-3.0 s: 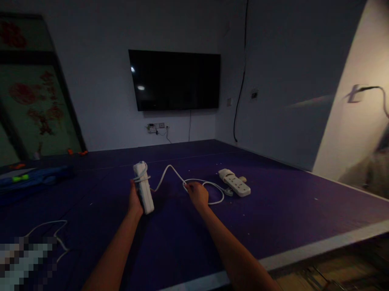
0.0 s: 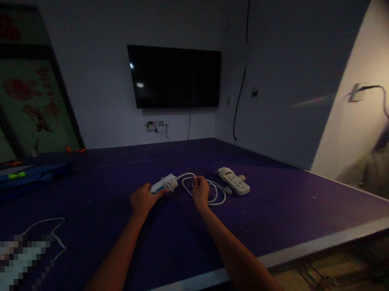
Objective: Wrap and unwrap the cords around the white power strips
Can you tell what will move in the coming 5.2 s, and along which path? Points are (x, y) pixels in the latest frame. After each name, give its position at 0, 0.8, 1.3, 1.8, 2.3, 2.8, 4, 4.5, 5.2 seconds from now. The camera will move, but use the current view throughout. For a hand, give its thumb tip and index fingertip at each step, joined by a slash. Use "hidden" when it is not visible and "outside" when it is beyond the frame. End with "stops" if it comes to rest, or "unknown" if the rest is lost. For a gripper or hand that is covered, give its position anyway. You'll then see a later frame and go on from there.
white power strip with blue sockets and cord: (160, 188) (153, 185) (164, 204) (147, 198) (145, 200) (145, 201) (147, 197) (146, 199) (144, 198)
left hand: (165, 190)/(152, 191) (149, 180)/(148, 189) (166, 200)/(157, 202) (154, 189)/(141, 200) (152, 193)/(141, 204) (146, 187)/(140, 192) (143, 136)/(129, 125) (135, 134)/(116, 120) (191, 161)/(191, 166)
right hand: (195, 177)/(193, 180) (196, 180)/(193, 182) (214, 176)/(211, 175) (224, 176)/(220, 175) (238, 176)/(233, 173) (235, 175)/(228, 172) (205, 169)/(201, 158) (192, 173)/(196, 173) (183, 136)/(178, 133)

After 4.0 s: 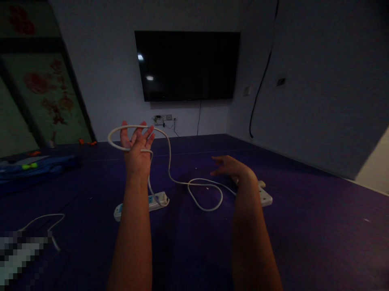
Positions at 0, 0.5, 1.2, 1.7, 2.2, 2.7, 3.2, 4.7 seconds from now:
left hand: (140, 131)/(125, 117) (125, 128)/(103, 109) (200, 164)/(199, 169) (154, 128)/(157, 134) (141, 127)/(143, 126) (184, 141)/(186, 135) (166, 135)/(168, 138) (116, 129)/(128, 126)
right hand: (215, 171)/(212, 158) (200, 173)/(205, 174) (191, 132)/(184, 128) (186, 185)/(175, 174) (178, 160)/(176, 165) (196, 130)/(192, 125) (174, 145)/(174, 127) (168, 194)/(166, 194)

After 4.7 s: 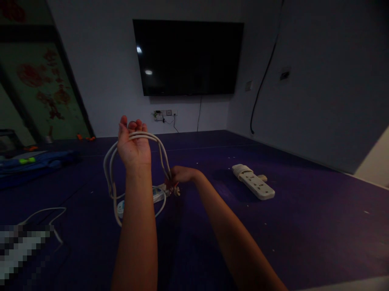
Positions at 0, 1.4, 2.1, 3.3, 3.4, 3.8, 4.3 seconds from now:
white power strip with blue sockets and cord: (145, 200) (182, 188) (183, 187) (190, 183) (189, 182) (185, 180) (183, 178)
right hand: (170, 188)/(168, 188) (211, 164)/(212, 165) (213, 161)/(212, 161) (215, 159)/(214, 157) (213, 157)/(211, 155) (205, 149)/(203, 149) (198, 143)/(195, 142)

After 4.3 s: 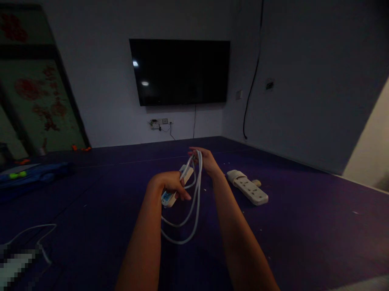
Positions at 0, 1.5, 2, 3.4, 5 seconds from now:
white power strip with blue sockets and cord: (178, 186) (179, 192) (176, 196) (174, 195) (165, 198)
left hand: (190, 201)/(182, 199) (191, 172)/(187, 177) (195, 170)/(185, 174) unknown
right hand: (191, 151)/(189, 150) (187, 166)/(181, 166) (185, 172)/(184, 173) (195, 148)/(198, 154) (182, 165)/(172, 161)

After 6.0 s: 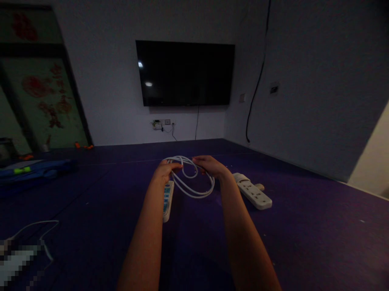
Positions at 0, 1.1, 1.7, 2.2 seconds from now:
left hand: (184, 167)/(179, 162) (182, 164)/(175, 162) (184, 158)/(175, 159) (180, 158)/(173, 161)
right hand: (193, 160)/(189, 162) (193, 166)/(187, 158) (199, 154)/(196, 142) (197, 155)/(193, 141)

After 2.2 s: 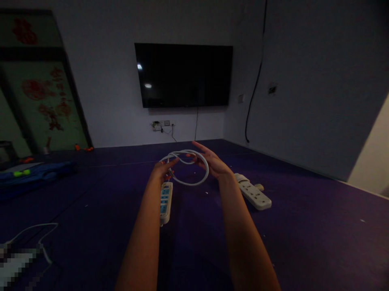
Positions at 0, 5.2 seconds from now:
left hand: (179, 159)/(172, 162) (171, 166)/(164, 160)
right hand: (195, 156)/(192, 142) (174, 145)/(166, 139)

